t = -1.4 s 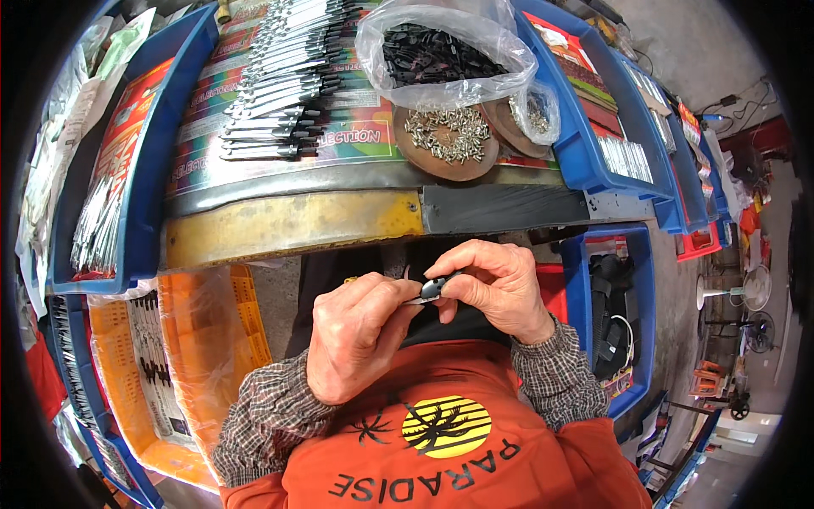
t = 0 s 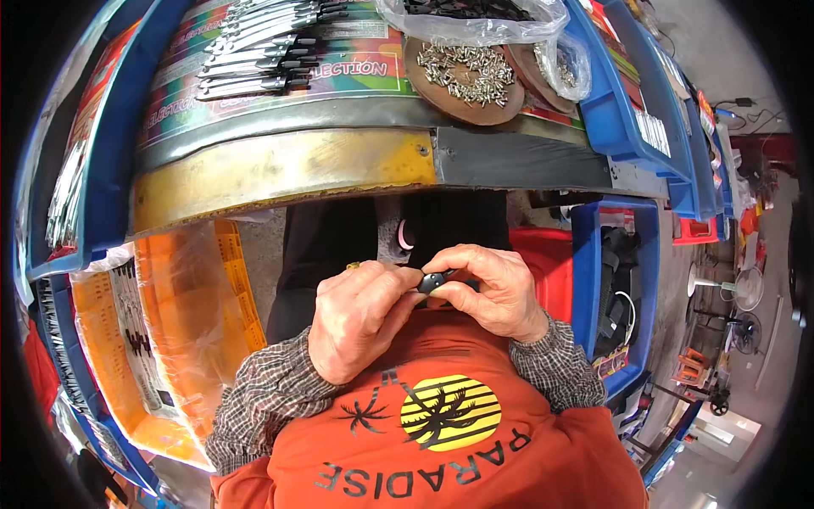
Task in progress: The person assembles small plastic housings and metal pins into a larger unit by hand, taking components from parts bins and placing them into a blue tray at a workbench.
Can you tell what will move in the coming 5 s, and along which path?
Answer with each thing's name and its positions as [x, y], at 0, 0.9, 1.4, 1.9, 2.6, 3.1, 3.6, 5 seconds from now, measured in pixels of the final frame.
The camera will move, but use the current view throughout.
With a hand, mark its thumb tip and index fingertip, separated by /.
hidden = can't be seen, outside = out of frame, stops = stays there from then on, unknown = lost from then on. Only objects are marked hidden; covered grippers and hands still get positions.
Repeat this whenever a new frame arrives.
paired metal strips: [415, 289] [412, 289] [412, 293] [414, 285] [412, 246] [384, 234] [394, 241] hidden
black plastic housing: [435, 281] [434, 282] [436, 287] [436, 279] [441, 239] [412, 227] [420, 232] [424, 256]
small silver pin: hidden hidden hidden hidden hidden hidden [490, 124] [426, 250]
left hand: [412, 297]/[415, 278] [409, 292]/[415, 279] [410, 297]/[412, 282] [412, 291]/[415, 275] [409, 255]/[416, 238] [383, 242]/[385, 226] [389, 251]/[392, 234] [402, 272]/[410, 250]
right hand: [436, 288]/[430, 267] [433, 290]/[430, 269] [434, 292]/[428, 275] [437, 287]/[431, 267] [491, 173]/[505, 147] [483, 142]/[501, 106] [495, 131]/[502, 115] [435, 251]/[443, 239]

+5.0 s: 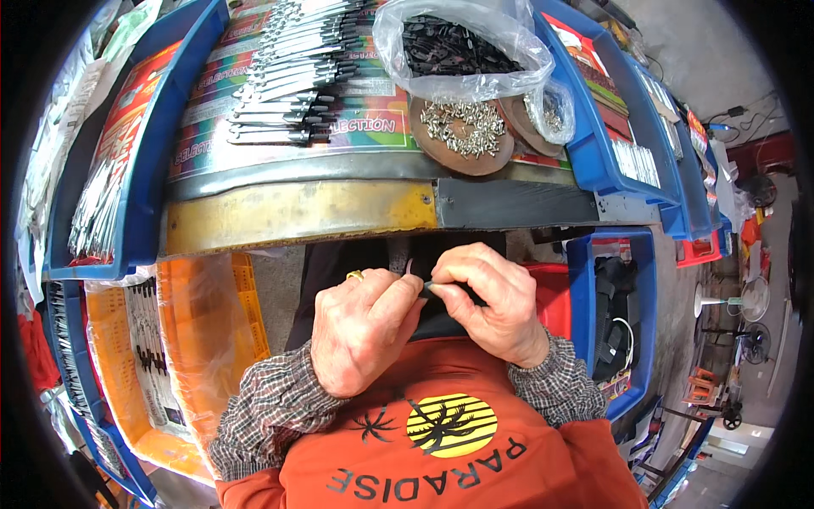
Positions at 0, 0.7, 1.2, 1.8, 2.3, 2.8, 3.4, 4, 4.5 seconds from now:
paired metal strips: hidden hidden hidden hidden [401, 277] [407, 286] hidden hidden [412, 291]
black plastic housing: [427, 289] [434, 288] [427, 264] [422, 264] [424, 268] [426, 279] [424, 281] [417, 274] [429, 286]
small silver pin: [429, 284] [433, 280] [426, 266] [421, 265] [422, 270] [424, 281] hidden hidden [424, 287]
small silver pin: hidden hidden hidden [486, 166] [484, 192] [437, 274] hidden hidden [434, 285]
left hand: [408, 304]/[415, 284] [409, 302]/[422, 282] [399, 282]/[407, 265] [394, 283]/[401, 266] [398, 286]/[401, 271] [407, 299]/[407, 281] [408, 298]/[410, 281] [405, 289]/[407, 271] [409, 299]/[412, 285]
right hand: [436, 285]/[443, 274] [440, 276]/[436, 279] [493, 188]/[503, 158] [492, 179]/[496, 159] [490, 195]/[498, 190] [446, 280]/[451, 268] [440, 298]/[438, 274] [431, 289]/[428, 270] [436, 282]/[419, 267]

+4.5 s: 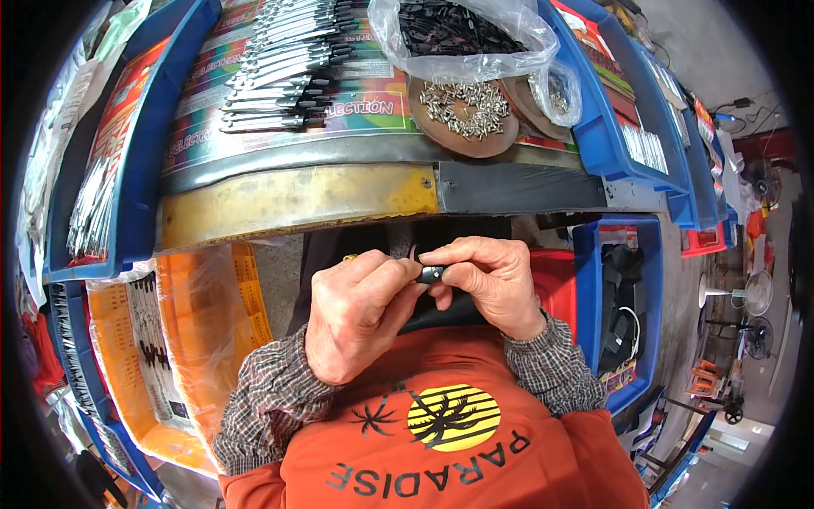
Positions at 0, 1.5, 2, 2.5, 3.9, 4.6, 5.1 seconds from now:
paired metal strips: [413, 279] [286, 92] hidden hidden hidden hidden hidden
black plastic housing: [431, 274] [308, 84] hidden hidden hidden hidden hidden
left hand: [411, 287]/[413, 273] [289, 94]/[289, 79] [313, 14]/[320, 4] [328, 10]/[335, 0] [117, 172]/[120, 168] [104, 178]/[101, 178] [82, 157]/[81, 153]
right hand: [439, 270]/[421, 254] [456, 217]/[449, 192] [455, 221]/[447, 207] [453, 227]/[449, 211] [462, 213]/[455, 207] [534, 203]/[532, 191] [647, 132]/[646, 129]

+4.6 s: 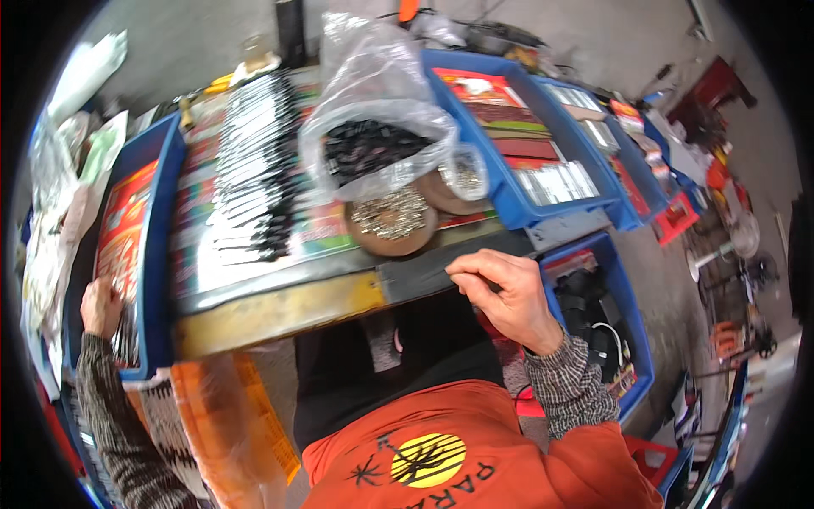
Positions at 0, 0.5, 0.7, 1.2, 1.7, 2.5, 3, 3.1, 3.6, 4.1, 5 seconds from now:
thin metal strip: hidden [94, 260] [101, 250] [206, 264] [271, 286] [382, 329] [390, 340] [392, 342] [392, 348] [390, 343] [400, 358]
flat silver metal bar: hidden hidden hidden hidden [566, 156] [440, 326] [409, 342] [405, 347] [400, 348] [397, 344] [404, 360]
left hand: [110, 291]/[108, 291] [89, 269]/[87, 265] [98, 270]/[96, 257] [193, 282]/[194, 266] [259, 299]/[260, 296] [383, 339]/[384, 322] [392, 342]/[392, 337] [395, 344]/[393, 340] [399, 344]/[394, 342] [395, 342]/[394, 336] [402, 362]/[404, 355]
right hand: [462, 275]/[458, 266] [567, 165]/[566, 163] [562, 167]/[557, 163] [556, 175]/[555, 163] [563, 168]/[567, 167] [434, 332]/[420, 317] [405, 358]/[386, 310] [402, 361]/[383, 312] [396, 359]/[378, 316] [392, 355]/[374, 313] [409, 351]/[403, 344]

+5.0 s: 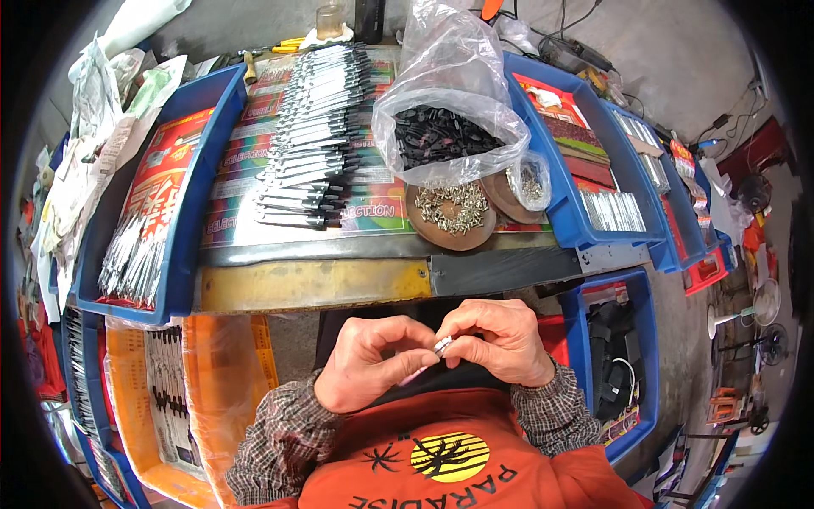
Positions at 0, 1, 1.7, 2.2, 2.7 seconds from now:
thin metal strip: [432, 352] [414, 324] [380, 298] [380, 299] [379, 313]
flat silver metal bar: [436, 355] [417, 329] [383, 302] [383, 303] [382, 317]
black plastic housing: hidden hidden hidden [442, 144] [445, 244]
left hand: [433, 357]/[435, 350] [407, 334]/[409, 322] [375, 307]/[376, 296] [376, 308]/[375, 297] [379, 323]/[376, 311]
right hand: [444, 347]/[439, 338] [448, 279]/[447, 270] [449, 145]/[446, 142] [445, 147]/[446, 137] [445, 250]/[440, 229]

